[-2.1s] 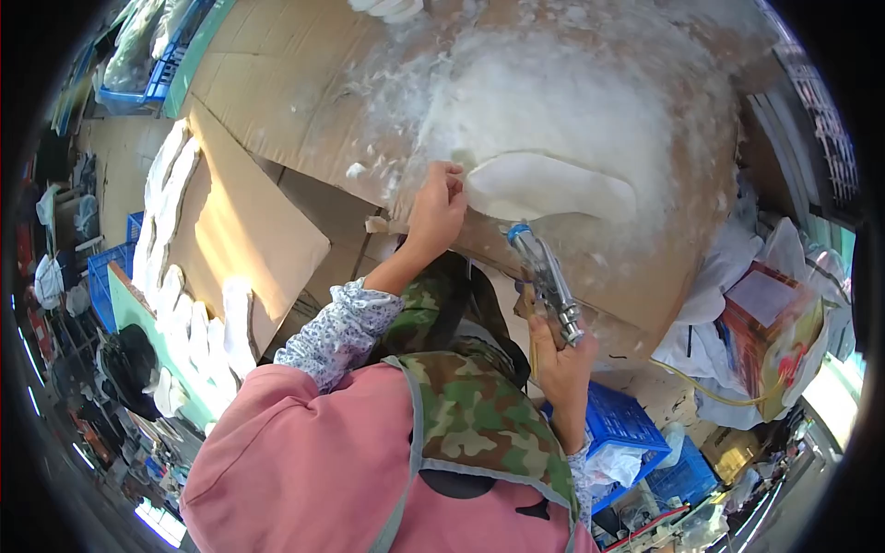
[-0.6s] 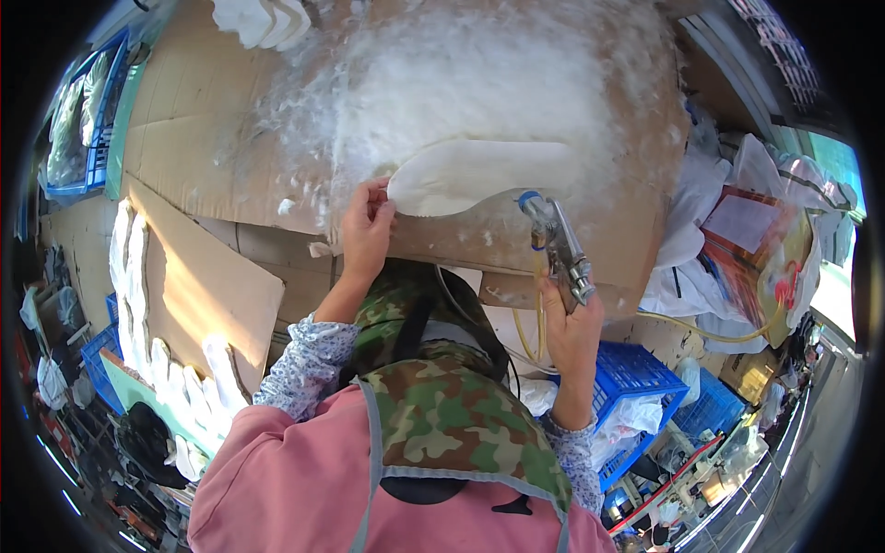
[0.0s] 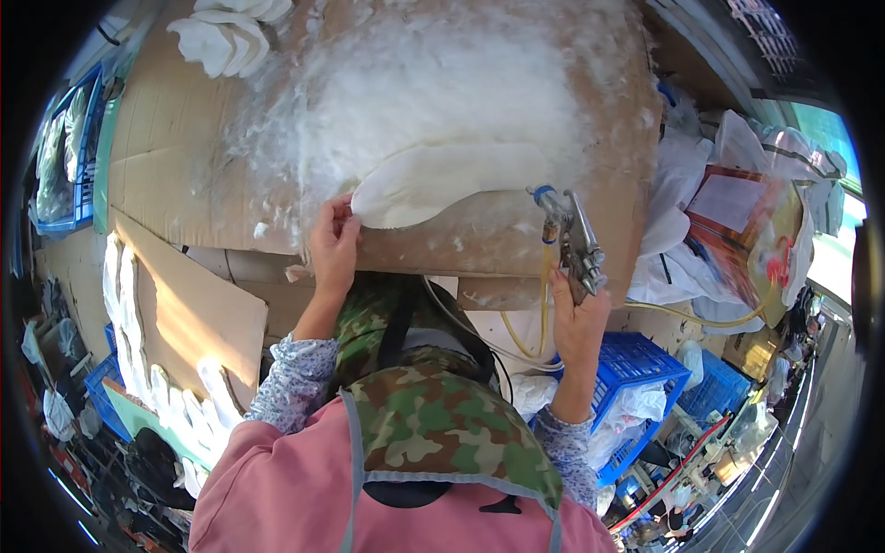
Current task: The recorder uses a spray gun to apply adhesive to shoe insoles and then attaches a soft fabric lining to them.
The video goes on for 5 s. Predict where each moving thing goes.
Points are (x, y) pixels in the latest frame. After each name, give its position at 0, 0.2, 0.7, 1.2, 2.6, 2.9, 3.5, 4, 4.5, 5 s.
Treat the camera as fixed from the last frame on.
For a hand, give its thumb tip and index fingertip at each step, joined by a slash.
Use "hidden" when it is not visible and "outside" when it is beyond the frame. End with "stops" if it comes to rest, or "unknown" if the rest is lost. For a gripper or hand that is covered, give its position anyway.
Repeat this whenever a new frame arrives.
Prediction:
metal spray gun with blue nozzle: (575, 239) (588, 239) (598, 249) (438, 276) (406, 227) (364, 227) (378, 215) (421, 237) (506, 271) (562, 310)
white insole: (445, 177) (446, 176) (433, 174) (179, 268) (147, 315) stops
white insole: hidden hidden hidden (213, 45) (213, 45) (213, 45) (213, 45) (205, 50) (269, 12) (446, 164)
left hand: (355, 217)/(352, 199) (356, 216)/(354, 198) (334, 221)/(335, 193) (152, 348)/(146, 340) (121, 377)/(119, 366) (139, 414)/(136, 407) (107, 337)/(105, 330) (164, 36)/(173, 20) outside (389, 168)/(389, 152)
right hand: (556, 274)/(564, 264) (566, 271)/(574, 260) (562, 295)/(569, 271) (439, 324)/(437, 297) (400, 285)/(401, 268) (369, 283)/(370, 262) (384, 264)/(388, 238) (407, 283)/(418, 266) (490, 312)/(499, 306) (553, 344)/(558, 331)

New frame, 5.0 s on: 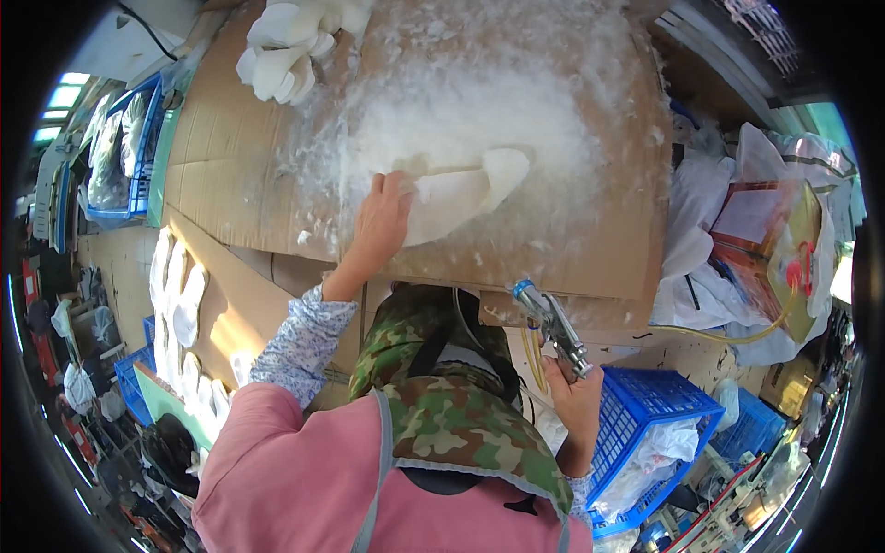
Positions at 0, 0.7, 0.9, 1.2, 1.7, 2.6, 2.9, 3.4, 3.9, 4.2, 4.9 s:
metal spray gun with blue nozzle: (556, 329) (570, 324) (570, 315) (558, 299) (533, 291) (451, 291) (477, 283) (463, 285) (453, 284) (481, 272) (524, 266)
left hand: (403, 196)/(404, 182) (471, 258)/(488, 243) (466, 216)/(471, 206) (448, 215)/(454, 205) (412, 196)/(409, 198) (385, 233)/(375, 214) (385, 235)/(379, 216) (390, 233)/(381, 212) (386, 234)/(376, 213) (377, 239)/(366, 216) (480, 272)/(487, 259)
right hand: (546, 361)/(552, 349) (553, 359)/(565, 368) (552, 351)/(564, 357) (542, 335)/(550, 333) (514, 331)/(519, 310) (450, 327)/(457, 298) (465, 326)/(477, 302) (455, 325)/(466, 294) (447, 319)/(458, 296) (470, 310)/(481, 291) (504, 306)/(514, 293)

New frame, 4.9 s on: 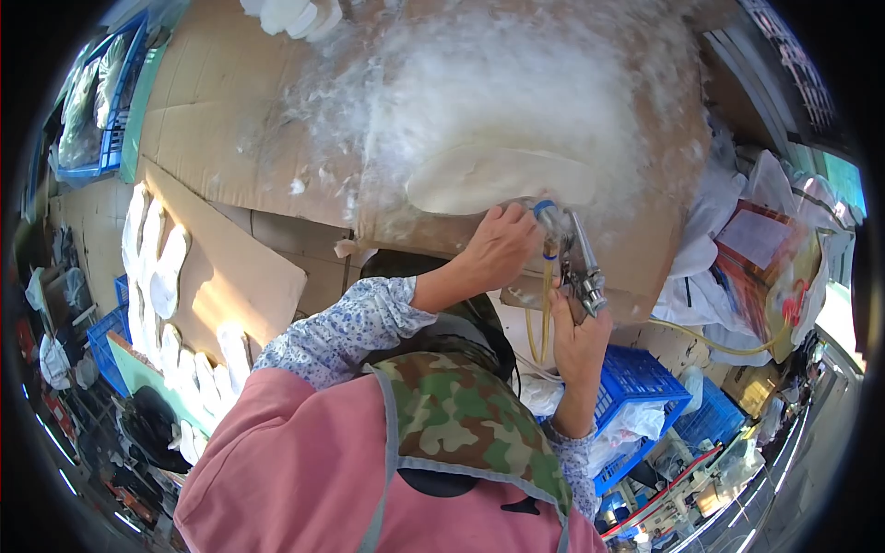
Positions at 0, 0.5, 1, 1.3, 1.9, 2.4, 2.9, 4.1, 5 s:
metal spray gun with blue nozzle: (578, 257) (601, 258) (622, 259) (623, 258) (605, 307) (499, 285) (418, 271) (572, 285) (589, 284)
white insole: (498, 178) (501, 178) (497, 179) (499, 172) (424, 217) (200, 295) (199, 307) hidden (195, 307)
white insole: hidden hidden hidden hidden hidden hidden hidden outside (529, 167)
left hand: (519, 250)/(527, 238) (519, 243)/(539, 221) (516, 243)/(536, 221) (482, 229)/(498, 206) (354, 224)/(359, 200) (189, 342)/(177, 329) (169, 354)/(165, 351) outside (428, 188)/(437, 177)
right hand: (553, 295)/(563, 283) (576, 291)/(585, 280) (598, 287)/(608, 273) (602, 286)/(605, 276) (559, 338)/(564, 310) (495, 331)/(498, 295) (422, 316)/(422, 289) (545, 324)/(551, 303) (566, 321)/(574, 304)

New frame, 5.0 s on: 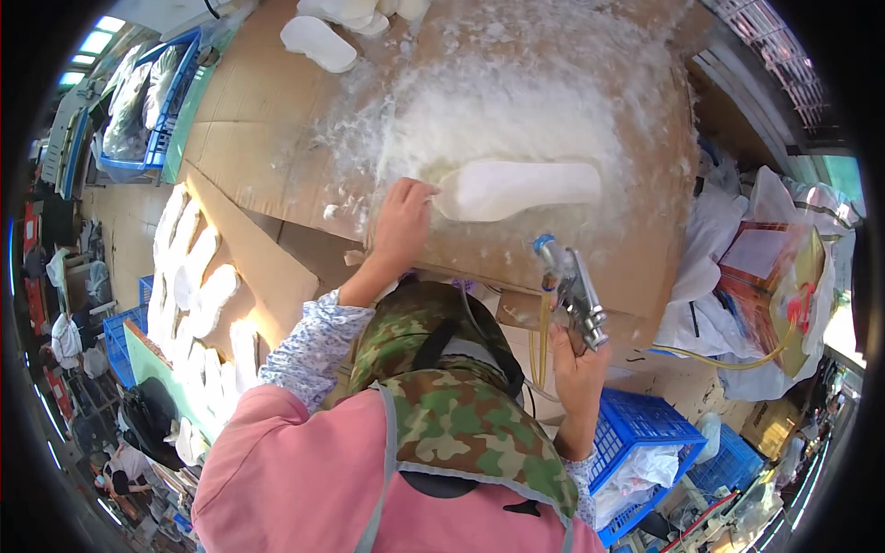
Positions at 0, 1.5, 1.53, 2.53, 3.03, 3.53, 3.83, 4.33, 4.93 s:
metal spray gun with blue nozzle: (575, 292) (539, 267) (541, 267) (546, 262) (589, 255) (623, 253) (637, 252) (611, 253) (633, 250)
white insole: (517, 187) (509, 192) (510, 192) (501, 193) (508, 192) (512, 190) (509, 189) (516, 186) (518, 190)
left hand: (426, 206)/(434, 195) (431, 219)/(419, 192) (431, 219)/(419, 193) (554, 270)/(554, 217) (545, 262)/(549, 245) (543, 254)/(558, 215) (543, 251)/(559, 213) (498, 253)/(512, 226) (437, 213)/(434, 189)
right hand: (553, 328)/(561, 313) (527, 308)/(537, 291) (529, 308)/(538, 291) (535, 302)/(546, 279) (571, 294)/(578, 281) (602, 288)/(610, 273) (616, 283)/(624, 269) (593, 283)/(603, 275) (612, 278)/(622, 265)

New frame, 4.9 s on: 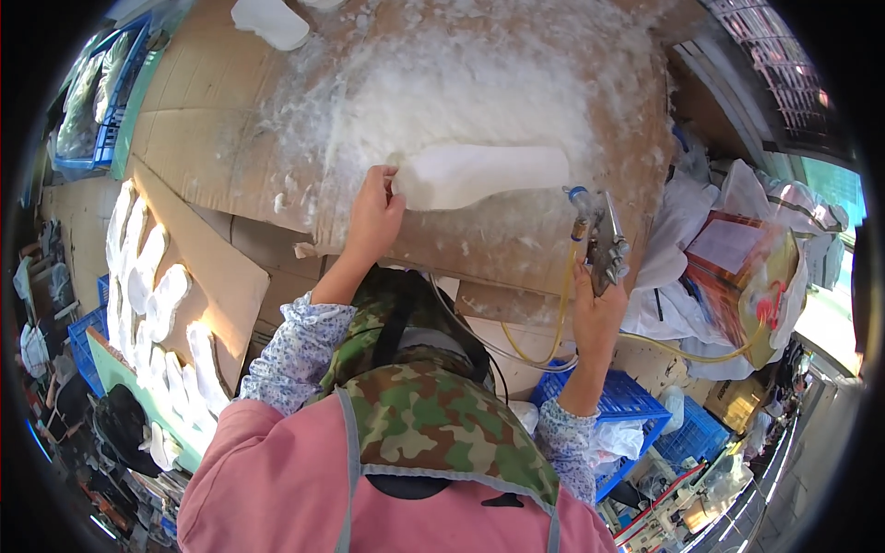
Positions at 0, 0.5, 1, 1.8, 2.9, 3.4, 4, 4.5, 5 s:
metal spray gun with blue nozzle: (603, 239) (551, 252) (579, 279) (412, 276) (336, 261) (328, 268) (410, 239) (450, 229) (528, 261)
white insole: (481, 173) (476, 173) (389, 250) (205, 317) (200, 332) (195, 314) stops
white insole: (270, 21) (270, 21) (270, 21) (270, 21) (270, 21) (270, 21) (270, 21) (278, 23) outside
left hand: (395, 197)/(392, 172) (395, 201)/(393, 173) (321, 299)/(311, 257) (180, 366)/(171, 352) (180, 383)/(168, 374) (167, 388)/(160, 387) (130, 259)/(132, 250) (241, 10)/outside outside
right hand: (579, 268)/(591, 255) (535, 292)/(548, 277) (554, 323)/(562, 304) (414, 325)/(416, 292) (347, 311)/(348, 281) (337, 315)/(340, 287) (407, 295)/(413, 272) (424, 265)/(442, 244) (501, 305)/(516, 304)

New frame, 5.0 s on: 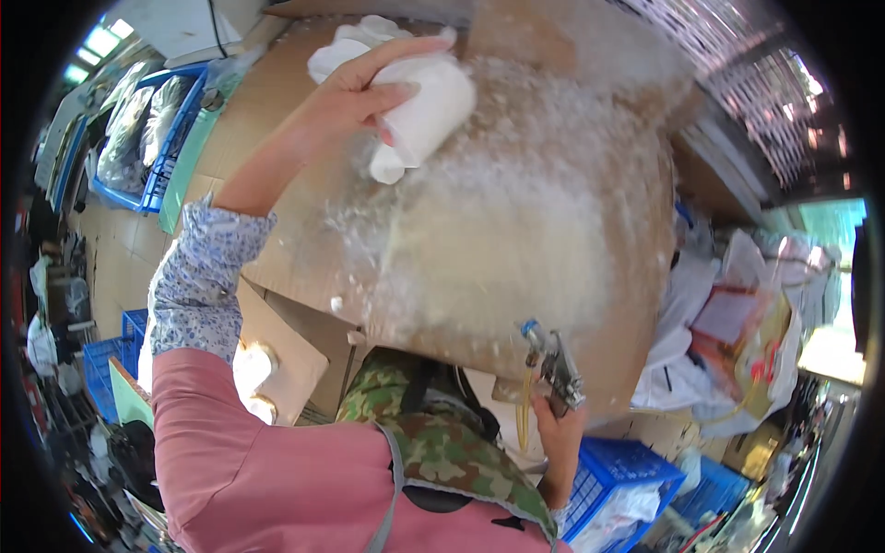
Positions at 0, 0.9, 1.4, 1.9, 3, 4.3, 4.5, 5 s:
metal spray gun with blue nozzle: (555, 368) (528, 392) (562, 389) (589, 399) (490, 377) (565, 371) (576, 372) (596, 377)
white insole: (422, 111) (503, 305) stops
left hand: (409, 110)/(435, 58) (418, 314)/(409, 288) (435, 320)/(441, 290) (540, 339)/(564, 317) (435, 311)/(435, 296) stops
right hand: (534, 401)/(544, 399) (524, 421)/(530, 401) (542, 416)/(554, 405) (565, 420)/(566, 430) (489, 405)/(499, 385) (548, 397)/(558, 385) (558, 396)/(567, 386) (576, 397)/(586, 388)

